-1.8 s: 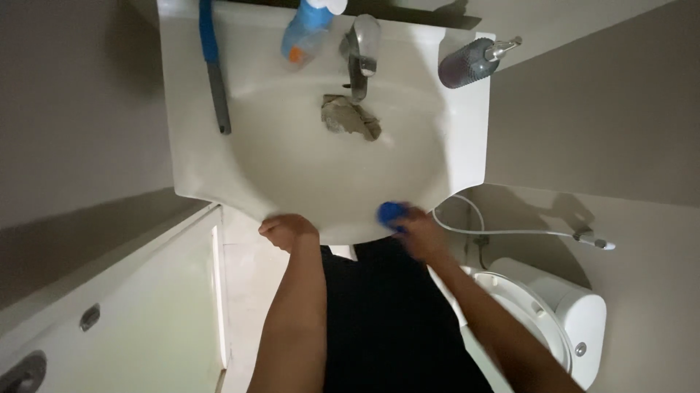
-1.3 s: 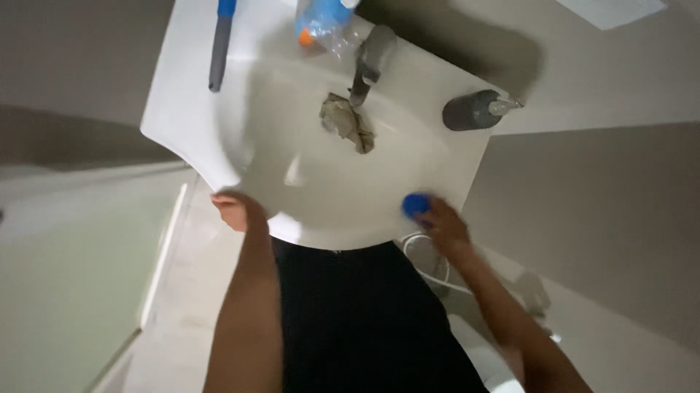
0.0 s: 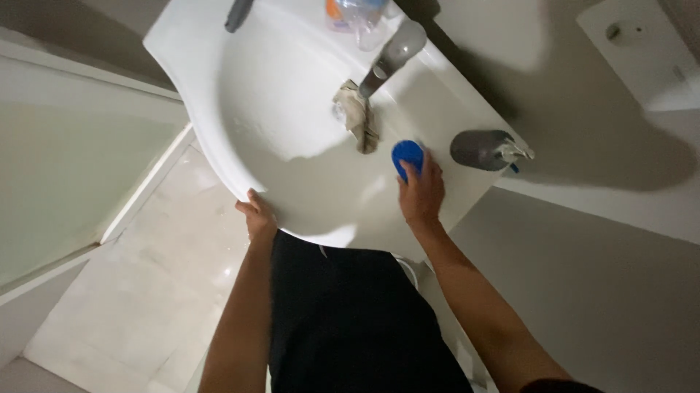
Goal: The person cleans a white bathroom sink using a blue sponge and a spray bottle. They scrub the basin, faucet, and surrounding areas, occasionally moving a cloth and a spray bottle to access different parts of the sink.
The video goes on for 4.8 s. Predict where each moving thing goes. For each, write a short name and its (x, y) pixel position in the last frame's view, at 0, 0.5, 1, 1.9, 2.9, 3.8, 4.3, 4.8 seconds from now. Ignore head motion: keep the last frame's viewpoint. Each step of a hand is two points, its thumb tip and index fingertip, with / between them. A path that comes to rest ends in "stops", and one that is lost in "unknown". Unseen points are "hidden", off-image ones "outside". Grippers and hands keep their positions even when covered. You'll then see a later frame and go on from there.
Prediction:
blue oval scrub brush: (408, 159) (412, 101) (266, 152) (262, 95) (265, 137) (326, 139) (296, 91) (260, 110)
left hand: (249, 192)/(247, 200) (252, 189)/(250, 198) (270, 210)/(258, 199) (253, 212)/(250, 201) (165, 114)/(193, 122) (179, 118)/(190, 128) stops
right hand: (401, 176)/(403, 160) (398, 127)/(405, 113) (268, 168)/(271, 155) (258, 114)/(262, 102) (265, 152)/(270, 141) (311, 156)/(312, 147) (287, 111)/(290, 104) (271, 127)/(269, 117)

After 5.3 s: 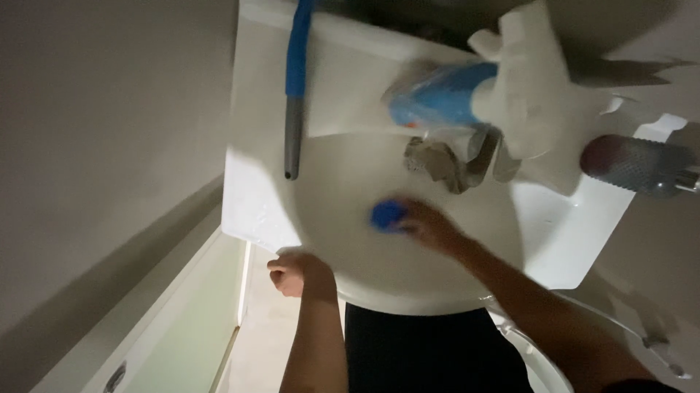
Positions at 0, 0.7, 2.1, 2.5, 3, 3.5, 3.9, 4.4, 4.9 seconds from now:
blue oval scrub brush: (389, 216) (352, 216) (417, 193) (392, 162) (363, 161) (335, 171) (411, 185) (438, 194) (487, 188)
right hand: (396, 235)/(393, 227) (357, 231)/(356, 222) (400, 210)/(403, 200) (376, 181)/(381, 173) (349, 185)/(358, 176) (336, 194)/(343, 184) (411, 204)/(411, 190) (430, 219)/(430, 209) (477, 212)/(479, 209)

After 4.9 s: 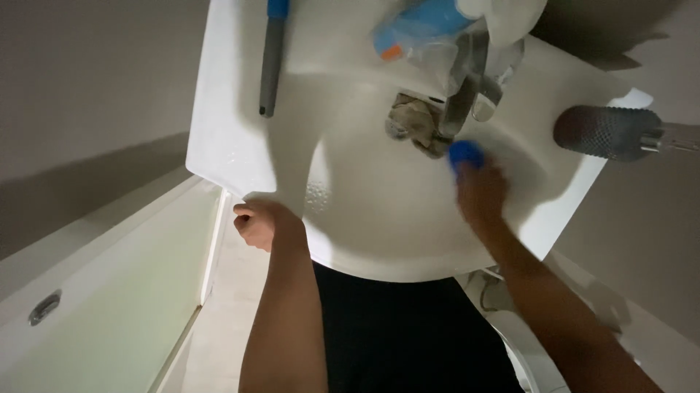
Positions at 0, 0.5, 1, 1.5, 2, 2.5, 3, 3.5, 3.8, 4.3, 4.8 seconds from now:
blue oval scrub brush: (466, 159) (338, 155) (347, 139) (362, 192) (359, 115) (326, 146) (356, 186) (425, 191) (381, 246) (380, 224) (408, 226)
right hand: (455, 183)/(458, 180) (337, 173)/(340, 165) (343, 161)/(340, 149) (367, 214)/(358, 203) (350, 146)/(348, 130) (332, 174)/(332, 162) (359, 209)/(356, 195) (435, 214)/(432, 203) (399, 263)/(392, 249) (394, 248)/(389, 233) (422, 241)/(413, 232)

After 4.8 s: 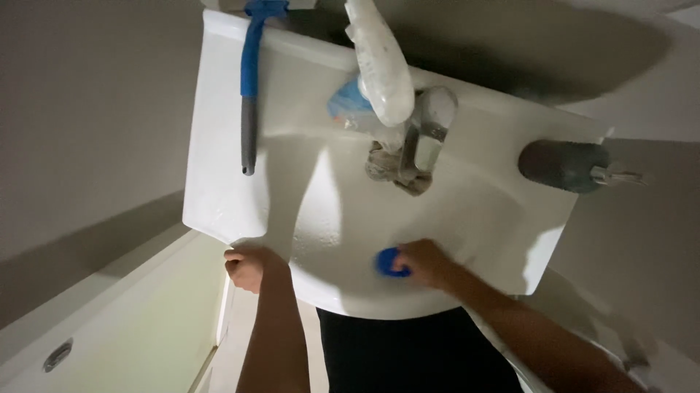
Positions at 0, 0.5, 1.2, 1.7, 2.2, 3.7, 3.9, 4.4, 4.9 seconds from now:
blue oval scrub brush: (394, 262) (402, 255) (378, 248) (335, 157) (321, 208) (325, 160) (317, 233) (296, 210) (350, 229)
right hand: (408, 276)/(399, 267) (409, 275)/(406, 263) (386, 259)/(381, 250) (324, 176)/(330, 182) (326, 219)/(322, 212) (318, 184)/(318, 171) (322, 249)/(319, 237) (302, 227)/(301, 217) (360, 242)/(357, 233)

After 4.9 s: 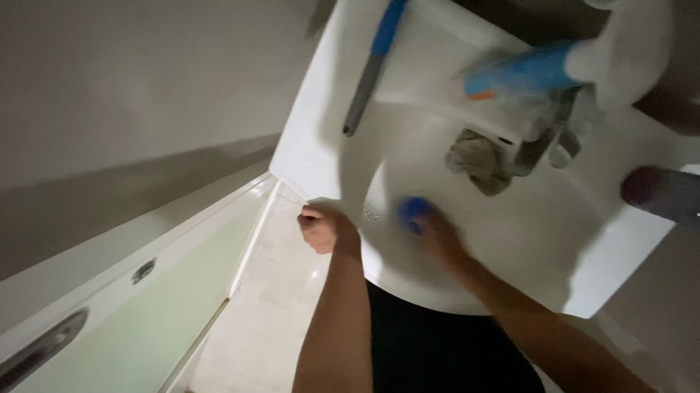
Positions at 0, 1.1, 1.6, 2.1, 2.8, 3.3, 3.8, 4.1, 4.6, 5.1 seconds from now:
blue oval scrub brush: (415, 215) (393, 154) (387, 169) (385, 195) (387, 168) (408, 137) (433, 155) (375, 194) (443, 249) (424, 242)
right hand: (423, 230)/(421, 220) (399, 178)/(400, 175) (401, 183)/(395, 172) (387, 213)/(388, 201) (389, 185)/(392, 181) (394, 158)/(404, 161) (421, 172)/(425, 165) (379, 209)/(379, 198) (457, 265)/(455, 258) (432, 267)/(434, 264)

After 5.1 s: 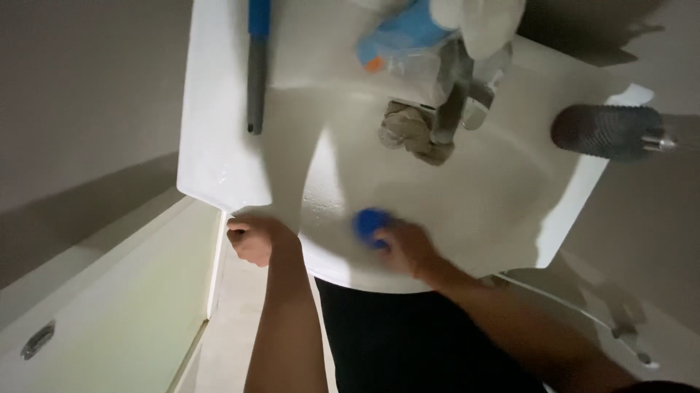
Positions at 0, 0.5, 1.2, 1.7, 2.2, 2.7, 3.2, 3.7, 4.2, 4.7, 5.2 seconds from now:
blue oval scrub brush: (373, 228) (293, 155) (323, 211) (307, 159) (324, 180) (395, 187) (318, 142) (306, 159) (313, 144) (348, 134) (411, 231)
right hand: (386, 252)/(388, 248) (306, 179)/(303, 167) (334, 229)/(330, 218) (315, 182)/(313, 172) (336, 199)/(329, 188) (395, 207)/(392, 195) (324, 167)/(325, 162) (317, 178)/(317, 171) (313, 170)/(316, 163) (347, 159)/(349, 151) (427, 247)/(421, 235)

